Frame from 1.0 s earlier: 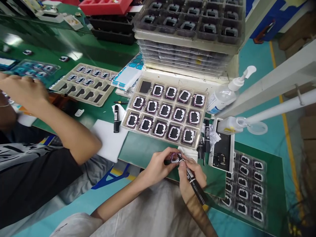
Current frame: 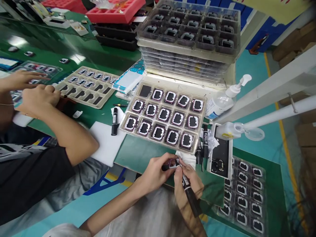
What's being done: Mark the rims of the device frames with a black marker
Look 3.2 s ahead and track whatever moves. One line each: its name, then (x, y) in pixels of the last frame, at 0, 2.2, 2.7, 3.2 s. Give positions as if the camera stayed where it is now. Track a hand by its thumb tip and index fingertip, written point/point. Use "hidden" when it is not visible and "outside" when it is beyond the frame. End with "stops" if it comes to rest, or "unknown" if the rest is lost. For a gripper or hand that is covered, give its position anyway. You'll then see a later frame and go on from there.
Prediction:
purple and white device frame: (172, 164) hidden (144, 90) (144, 90)
purple and white device frame: (157, 95) (157, 95) (148, 123) (170, 163)
left hand: (176, 168)/(177, 160) (161, 94)/(163, 88) (159, 136)/(153, 116) (173, 169)/(174, 157)

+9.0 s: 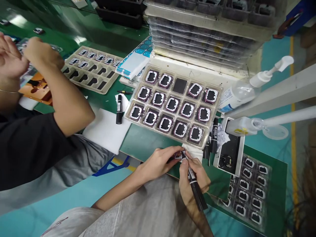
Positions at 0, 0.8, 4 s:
purple and white device frame: (178, 155) (179, 155) (181, 84)
purple and white device frame: (195, 91) (195, 91) (181, 156)
left hand: (178, 158)/(187, 149) (179, 158)/(186, 149) (183, 162)/(186, 148)

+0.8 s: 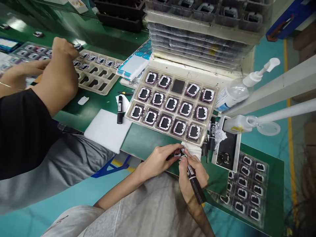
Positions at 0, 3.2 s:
purple and white device frame: (178, 153) (179, 85)
purple and white device frame: (193, 90) (181, 153)

